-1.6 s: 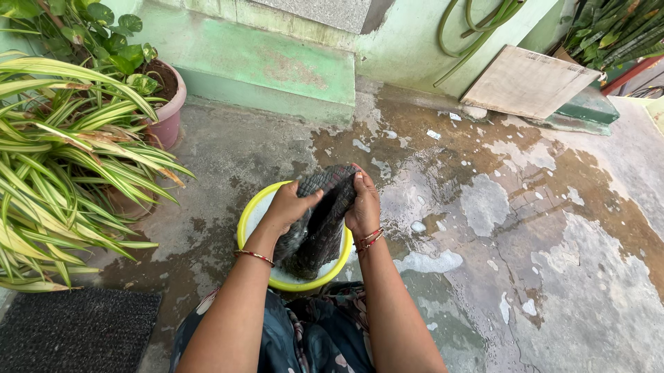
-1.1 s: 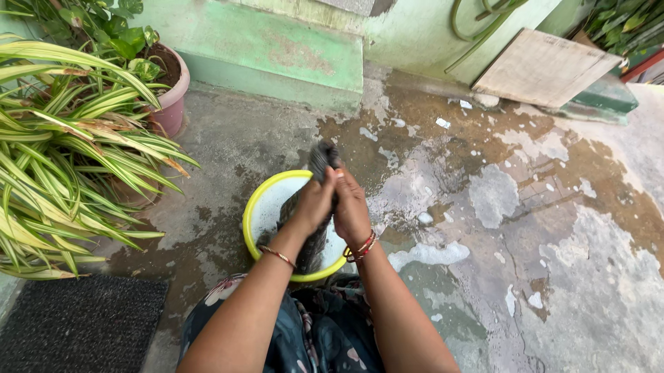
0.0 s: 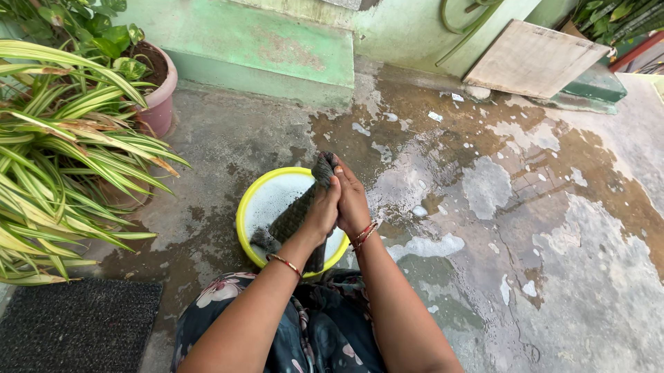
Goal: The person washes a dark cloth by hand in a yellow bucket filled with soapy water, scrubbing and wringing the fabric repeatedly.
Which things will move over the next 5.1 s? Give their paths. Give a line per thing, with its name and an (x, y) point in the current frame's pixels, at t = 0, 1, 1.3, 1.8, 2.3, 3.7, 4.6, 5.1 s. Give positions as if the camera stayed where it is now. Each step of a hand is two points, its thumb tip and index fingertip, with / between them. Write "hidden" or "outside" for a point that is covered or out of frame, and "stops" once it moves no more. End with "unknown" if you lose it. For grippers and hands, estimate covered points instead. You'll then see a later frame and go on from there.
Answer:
dark grey cloth: (303, 216) (324, 227) (317, 216) (320, 216) (326, 220) (316, 215) (326, 205) (317, 218)
left hand: (332, 180)/(331, 166) (316, 170)/(331, 170) (297, 155)/(326, 160) (304, 158)/(333, 162) (316, 164)/(333, 169) (292, 156)/(319, 159) (320, 170)/(313, 170) (315, 168)/(321, 169)
right hand: (338, 169)/(329, 158) (337, 172)/(333, 158) (320, 185)/(323, 164) (331, 181)/(332, 164) (334, 178)/(336, 161) (323, 173)/(332, 152) (348, 163)/(358, 154) (324, 178)/(320, 168)

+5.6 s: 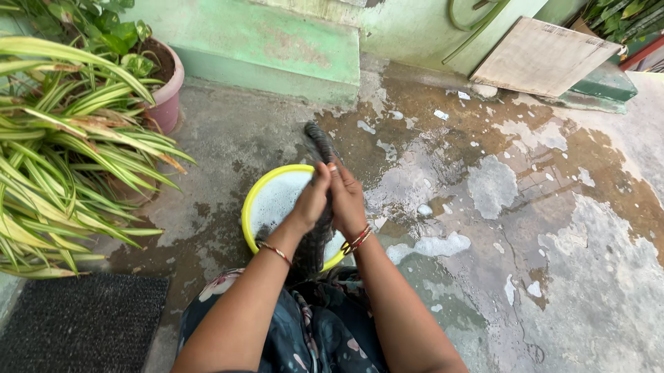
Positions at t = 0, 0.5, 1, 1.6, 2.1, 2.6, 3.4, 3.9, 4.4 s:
dark grey cloth: (323, 212) (324, 222) (328, 217) (329, 225) (329, 221) (330, 221) (321, 205) (323, 202) (325, 199)
left hand: (317, 159)/(340, 167) (325, 167)/(333, 161) (315, 159)/(328, 157) (339, 169)/(337, 163) (324, 168)/(332, 163) (350, 179)/(349, 167) (302, 150)/(329, 156) (308, 155)/(332, 157) (294, 144)/(319, 149)
right hand: (333, 171)/(328, 159) (336, 169)/(329, 157) (327, 168)/(321, 154) (332, 167)/(325, 154) (333, 167)/(324, 155) (345, 159)/(334, 149) (321, 175)/(320, 157) (326, 171)/(326, 152) (336, 174)/(348, 145)

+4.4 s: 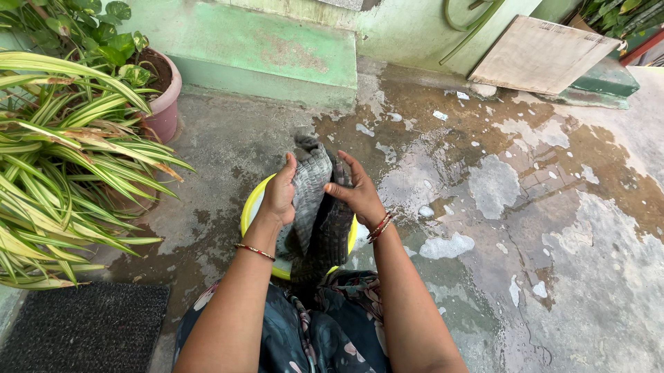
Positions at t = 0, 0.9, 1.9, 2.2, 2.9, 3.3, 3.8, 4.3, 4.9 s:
dark grey cloth: (320, 207) (324, 202) (324, 198) (328, 196) (320, 188) (320, 199) (321, 207) (321, 208) (320, 197)
left hand: (287, 155)/(312, 158) (326, 207)/(320, 192) (317, 172)/(334, 169) (324, 171)/(342, 172) (299, 155)/(319, 160) (323, 171)/(332, 170) (320, 173)/(330, 178) (322, 171)/(333, 175) (314, 184)/(285, 195)
right hand: (328, 182)/(341, 154) (347, 163)/(342, 163) (339, 162)/(328, 159) (338, 174)/(326, 172) (361, 161)/(347, 155) (334, 166)/(322, 164) (330, 171)/(322, 165) (329, 171)/(325, 159) (365, 156)/(353, 149)

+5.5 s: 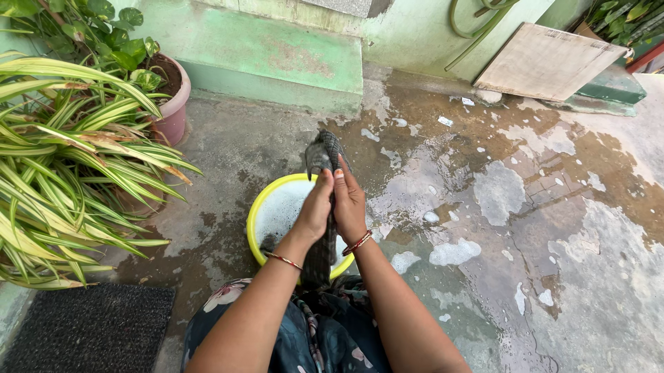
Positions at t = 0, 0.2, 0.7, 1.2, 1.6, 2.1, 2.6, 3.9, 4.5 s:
left hand: (325, 171)/(340, 163) (325, 170)/(341, 167) (319, 170)/(343, 166) (331, 174)/(347, 168) (312, 161)/(317, 163) (300, 164)/(303, 153) (313, 186)/(320, 174) (323, 191)/(304, 187) (316, 165)/(314, 148)
right hand: (336, 175)/(335, 156) (339, 174)/(334, 161) (344, 173)/(341, 161) (352, 170)/(347, 156) (347, 176)/(344, 161) (359, 192)/(360, 180) (340, 229)/(349, 181) (388, 167)/(406, 160) (333, 176)/(343, 160)

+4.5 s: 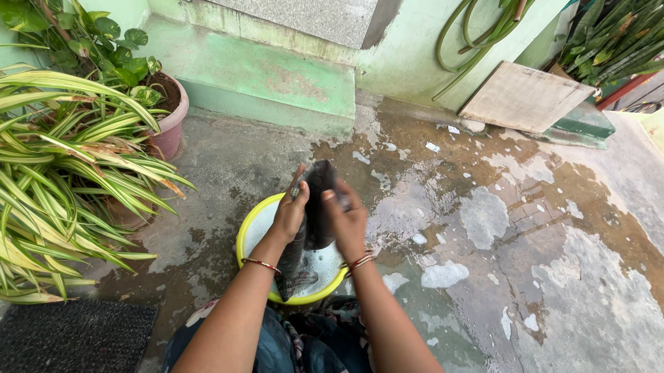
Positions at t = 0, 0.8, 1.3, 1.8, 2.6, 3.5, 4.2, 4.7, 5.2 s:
dark grey cloth: (314, 220) (303, 236) (311, 242) (307, 245) (300, 227) (299, 245) (298, 230) stops
left hand: (309, 184)/(307, 168) (325, 203)/(322, 182) (319, 198)/(331, 191) (314, 189)/(329, 183) (327, 198)/(343, 198) (303, 188)/(309, 179) (331, 203)/(325, 182) stops
right hand: (324, 196)/(334, 181) (333, 194)/(321, 184) (331, 199)/(327, 180) (323, 202)/(322, 182) (338, 189)/(340, 174) (309, 203)/(305, 184) (339, 188)/(338, 169) (335, 188)/(332, 172) (336, 190)/(330, 175)

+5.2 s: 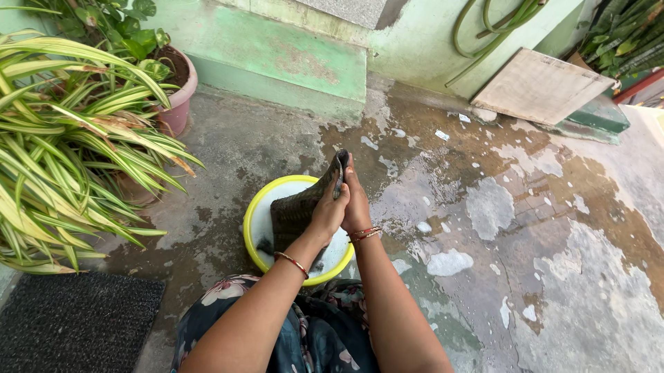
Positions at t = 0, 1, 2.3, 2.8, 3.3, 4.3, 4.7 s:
dark grey cloth: (303, 212) (324, 211) (315, 222) (318, 216) (307, 221) (315, 214) (321, 215)
left hand: (343, 181)/(335, 165) (333, 179)/(328, 175) (331, 167)/(329, 152) (317, 162)/(322, 151) (309, 158)/(312, 152) (318, 163)/(331, 169) (326, 166)/(333, 154)
right hand: (349, 171)/(342, 155) (334, 185)/(342, 175) (344, 182)/(322, 179) (337, 186)/(316, 182) (320, 192)/(311, 180) (336, 182)/(324, 166) (347, 181)/(332, 169)

